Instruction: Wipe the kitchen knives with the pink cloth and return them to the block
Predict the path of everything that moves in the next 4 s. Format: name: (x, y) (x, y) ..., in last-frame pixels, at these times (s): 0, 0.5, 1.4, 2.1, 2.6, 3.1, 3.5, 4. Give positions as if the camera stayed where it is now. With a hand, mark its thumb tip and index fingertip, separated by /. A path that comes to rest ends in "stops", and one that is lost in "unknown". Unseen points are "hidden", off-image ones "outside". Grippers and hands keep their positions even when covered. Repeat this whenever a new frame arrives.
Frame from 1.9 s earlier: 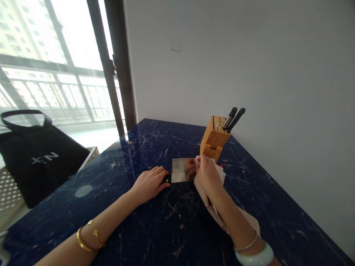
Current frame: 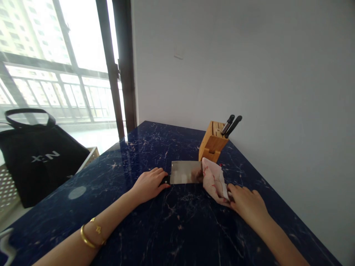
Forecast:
pink cloth: (217, 187) (238, 199) (241, 199) (243, 200) (243, 199) (241, 199) stops
right hand: (235, 202)/(230, 195) (204, 171)/(201, 164) (210, 171)/(207, 164) (212, 173)/(209, 167) (213, 171)/(211, 165) (210, 174)/(206, 167) stops

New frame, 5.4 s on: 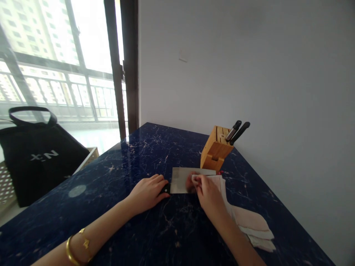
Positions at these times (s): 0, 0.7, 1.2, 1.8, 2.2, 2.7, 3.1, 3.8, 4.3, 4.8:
steel cleaver with black handle: (187, 180) (189, 174) (187, 175) (188, 176) (188, 182) (187, 182) (179, 183) (179, 186) (190, 185) (190, 184)
pink cloth: (232, 211) (217, 206) (217, 207) (219, 208) (232, 213) (232, 215) (224, 211) (225, 214) (233, 219) (225, 226)
left hand: (169, 193)/(168, 184) (172, 195)/(169, 190) (171, 196)/(169, 190) (171, 196)/(170, 189) (171, 196)/(170, 187) (171, 196)/(170, 188) stops
right hand: (200, 186)/(195, 180) (185, 197)/(176, 182) (184, 200)/(173, 187) (186, 196)/(177, 188) (200, 186)/(194, 178) (196, 185)/(191, 178) (189, 184)/(184, 174) (190, 184)/(183, 171) (203, 182)/(199, 172) (211, 180)/(207, 171)

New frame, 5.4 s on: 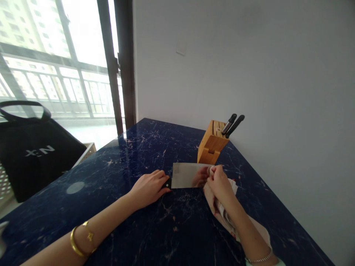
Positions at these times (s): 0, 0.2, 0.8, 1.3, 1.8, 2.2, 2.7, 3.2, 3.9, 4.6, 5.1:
steel cleaver with black handle: (188, 175) (187, 173) (187, 173) (177, 175) (181, 174) (184, 169) stops
pink cloth: (222, 213) (232, 206) (231, 206) (221, 203) (224, 206) (219, 203) (221, 205) (224, 206) (221, 210) stops
right hand: (212, 178)/(212, 171) (205, 180)/(200, 174) (200, 173)/(196, 169) (188, 183)/(180, 168) (189, 181)/(185, 171) (185, 186)/(179, 185) (184, 186)/(178, 187) (187, 186)/(181, 186) (179, 185)/(175, 186) stops

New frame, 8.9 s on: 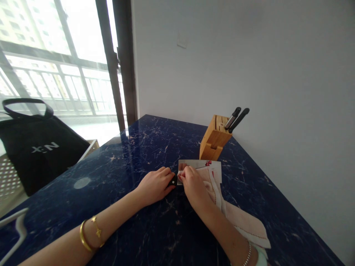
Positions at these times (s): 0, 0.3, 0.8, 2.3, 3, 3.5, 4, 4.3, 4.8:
steel cleaver with black handle: (192, 164) (192, 166) (191, 164) (193, 167) (193, 167) (190, 167) (188, 169) (188, 165) (189, 171)
pink cloth: (225, 205) (225, 207) (226, 206) (225, 207) (225, 207) (232, 206) (233, 201) (227, 203) (237, 199)
right hand: (185, 176)/(180, 179) (185, 180)/(180, 183) (185, 179)/(180, 182) (183, 181)/(178, 184) (182, 185)/(179, 190) (192, 178)/(188, 177) (199, 181)/(196, 180) (186, 181)/(178, 182) (208, 173)/(202, 174)

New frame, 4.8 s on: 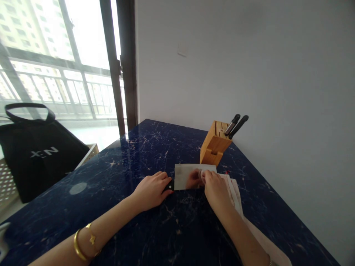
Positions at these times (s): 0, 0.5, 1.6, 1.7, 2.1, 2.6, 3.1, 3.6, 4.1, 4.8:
pink cloth: (238, 206) (224, 210) (226, 210) (227, 210) (245, 213) (252, 210) (253, 209) (252, 212) (236, 211) (235, 212)
right hand: (208, 179)/(203, 180) (184, 191)/(177, 192) (185, 190)/(177, 191) (189, 190)/(180, 193) (211, 184)/(204, 185) (222, 180)/(216, 180) (222, 173)/(218, 174) (217, 183)/(214, 179) (195, 184)/(188, 180) (200, 173)/(196, 167)

